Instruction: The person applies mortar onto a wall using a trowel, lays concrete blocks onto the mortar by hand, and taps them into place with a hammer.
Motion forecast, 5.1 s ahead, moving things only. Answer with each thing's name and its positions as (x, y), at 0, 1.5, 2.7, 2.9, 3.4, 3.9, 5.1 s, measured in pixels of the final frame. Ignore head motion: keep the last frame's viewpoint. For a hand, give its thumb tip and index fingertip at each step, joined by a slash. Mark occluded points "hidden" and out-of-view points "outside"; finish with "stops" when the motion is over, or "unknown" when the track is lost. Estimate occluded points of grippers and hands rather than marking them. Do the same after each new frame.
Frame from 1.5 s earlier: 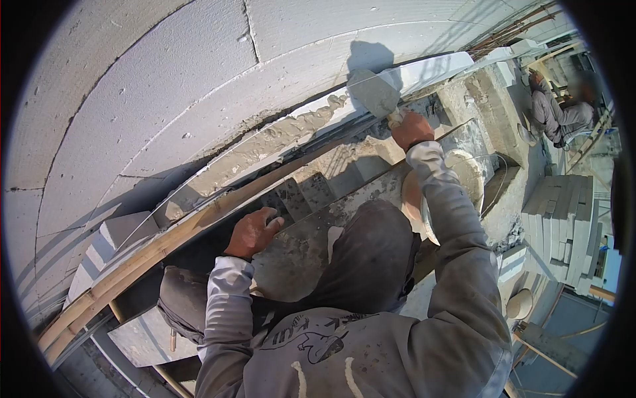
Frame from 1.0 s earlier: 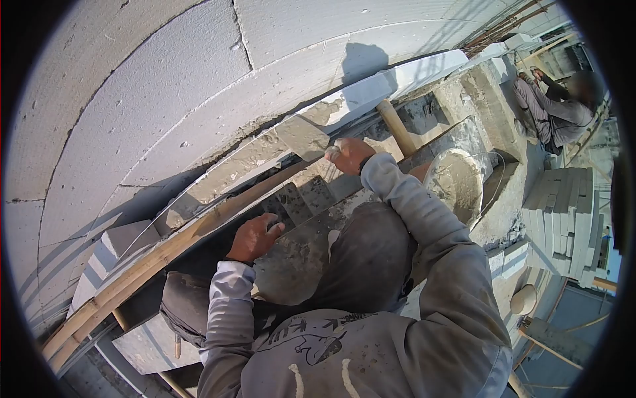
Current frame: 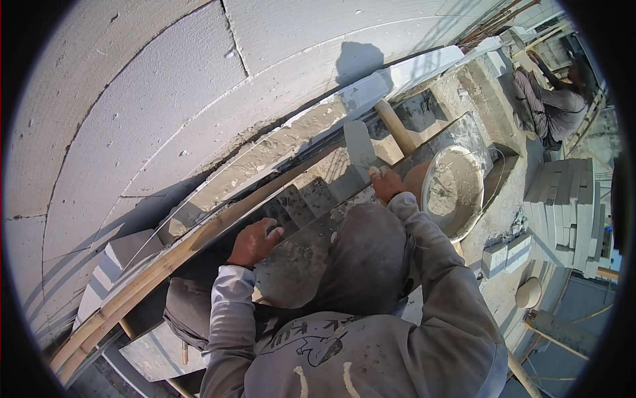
metal trowel with wooden handle: (362, 151) (460, 201) (457, 192) (456, 189) (469, 196) (440, 213) (105, 223)
left hand: (281, 231)/(273, 222) (299, 230)/(292, 221) (301, 227)/(293, 218) (302, 225)/(295, 217) (304, 226)/(297, 218) (297, 230)/(289, 219) (291, 282)/(281, 270)
right hand: (369, 172)/(376, 174) (481, 234)/(481, 222) (475, 208)/(476, 201) (474, 207)/(479, 196) (478, 225)/(476, 224) (459, 208)/(460, 195) (107, 234)/(105, 225)

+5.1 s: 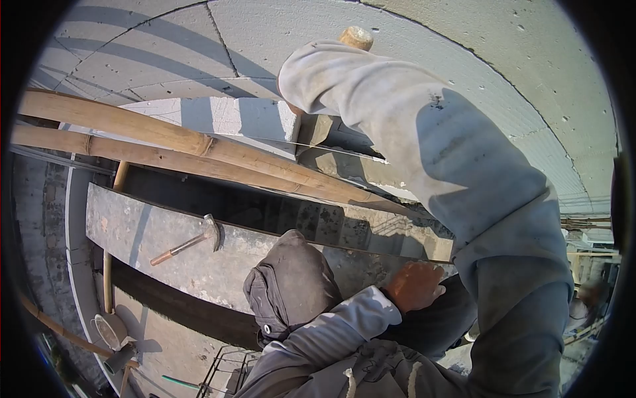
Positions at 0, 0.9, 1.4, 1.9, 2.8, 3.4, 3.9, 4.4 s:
metal trowel with wooden handle: (333, 90) (314, 73) (536, 235) (489, 316) (478, 334) stops
left hand: (441, 292)/(434, 279) (442, 262)/(438, 243) (436, 257)/(429, 242) (439, 249)/(431, 240) (581, 335)/(574, 324) outside outside unknown
right hand: (316, 98)/(316, 88) (285, 56)/(300, 30) (553, 273)/(551, 276) (487, 331)/(489, 332) outside outside unknown

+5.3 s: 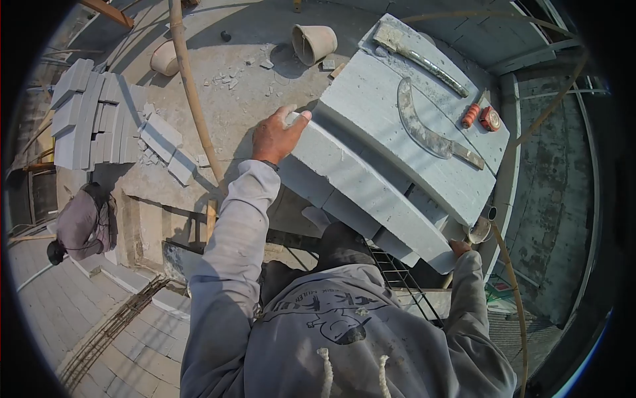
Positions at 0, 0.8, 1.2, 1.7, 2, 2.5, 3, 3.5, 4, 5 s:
white concrete block: (366, 189) (356, 161) (345, 151) (239, 237) (222, 320) (249, 391) (277, 394) (286, 370) (290, 360) (296, 357)
left hand: (306, 120)/(288, 118) (242, 295)/(240, 293) (242, 303)/(242, 299) (236, 332)/(238, 329) (257, 359)/(258, 356) (312, 392)/(316, 387) (309, 376)/(309, 368) (290, 351)/(291, 346) (284, 352)/(286, 347) (286, 346)/(289, 342)
right hand: (447, 243)/(447, 245) (383, 206)/(405, 166) (380, 205)/(394, 164) (290, 280)/(260, 234) (244, 343)/(214, 330) outside outside (271, 375)/(275, 383) (277, 364)/(280, 372) (279, 361)/(282, 369)

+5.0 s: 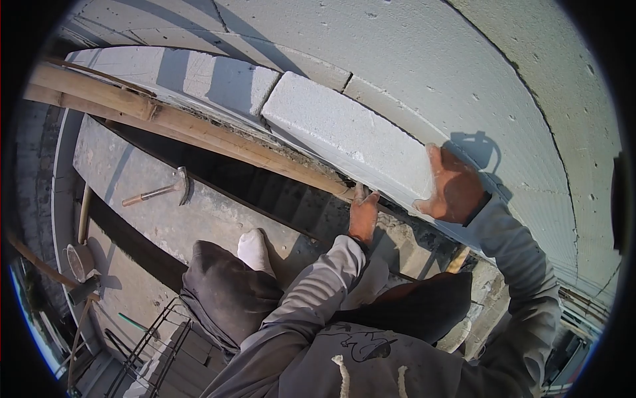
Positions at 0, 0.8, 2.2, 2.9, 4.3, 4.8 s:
white concrete block: (363, 144) (362, 147) (389, 174) (388, 175) (379, 156) (378, 151)
left hand: (376, 193)/(363, 182) (372, 189)/(374, 182) (371, 189)/(375, 185) (371, 186)/(375, 184) (372, 188)/(373, 184) (350, 241)/(334, 215)
right hand: (425, 204)/(435, 148) (424, 199)/(442, 151) (453, 243)/(459, 230) (453, 243)/(457, 230) (451, 238)/(457, 237) (464, 244)/(471, 236)

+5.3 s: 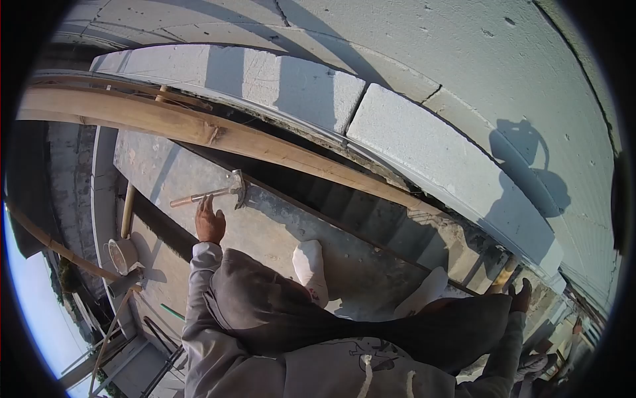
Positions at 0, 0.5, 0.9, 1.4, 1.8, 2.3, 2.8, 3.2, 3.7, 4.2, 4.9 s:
metal trowel with wooden handle: hidden (509, 330) (507, 300) (475, 382) stops
claw hammer: (212, 194) (202, 227) (195, 255) (221, 334) (550, 296) (501, 341) (512, 321) (513, 317) (515, 310) (516, 326) (518, 324)
left hand: (217, 211)/(209, 195) (230, 194)/(227, 188) (207, 210)/(204, 215) (248, 373)/(220, 360) (548, 388)/(561, 364) (420, 111)/(408, 78) (406, 106)/(371, 75) (400, 96)/(370, 75) (386, 74)/(362, 58) (387, 78)/(359, 58) (381, 75)/(356, 58)
right hand: (512, 289)/(525, 279) (508, 328)/(517, 326) (519, 314)/(515, 319) (392, 373)/(395, 346) (499, 378)/(507, 364) (509, 333)/(506, 332) (529, 309)/(525, 312) (519, 306)/(515, 311) (519, 304)/(516, 308) (530, 314)/(527, 316) (533, 312)/(531, 314)

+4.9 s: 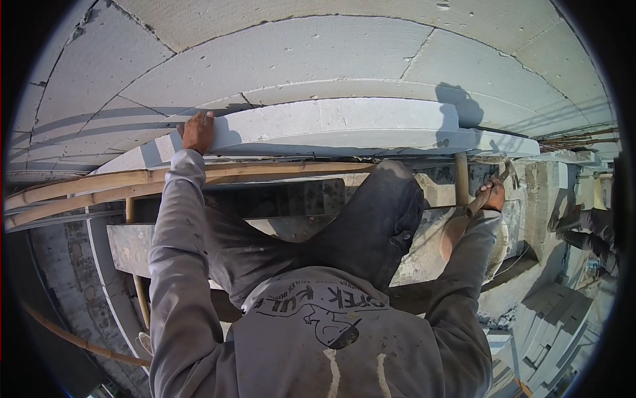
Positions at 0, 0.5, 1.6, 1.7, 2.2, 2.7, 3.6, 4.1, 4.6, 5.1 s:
claw hammer: (485, 197) (454, 183) (486, 200) (481, 186) (374, 145) (346, 143) (468, 188) (477, 199) (468, 185) (476, 182)
left hand: (209, 113)/(201, 112) (209, 114)/(203, 116) (211, 113)/(202, 112) (212, 114)/(202, 112) (211, 113)/(204, 114) (210, 114)/(205, 117) (221, 114)/(208, 113) (321, 144)/(326, 114) (318, 138)/(326, 114) (314, 138)/(320, 113)
right hand: (493, 177)/(491, 180) (451, 177)/(450, 181) (466, 205)/(468, 204) (456, 199)/(460, 198) (381, 182)/(386, 174) (359, 179)/(369, 172) (460, 200)/(451, 207) (483, 186)/(479, 188) (466, 173)/(465, 179) (478, 172)/(475, 175)

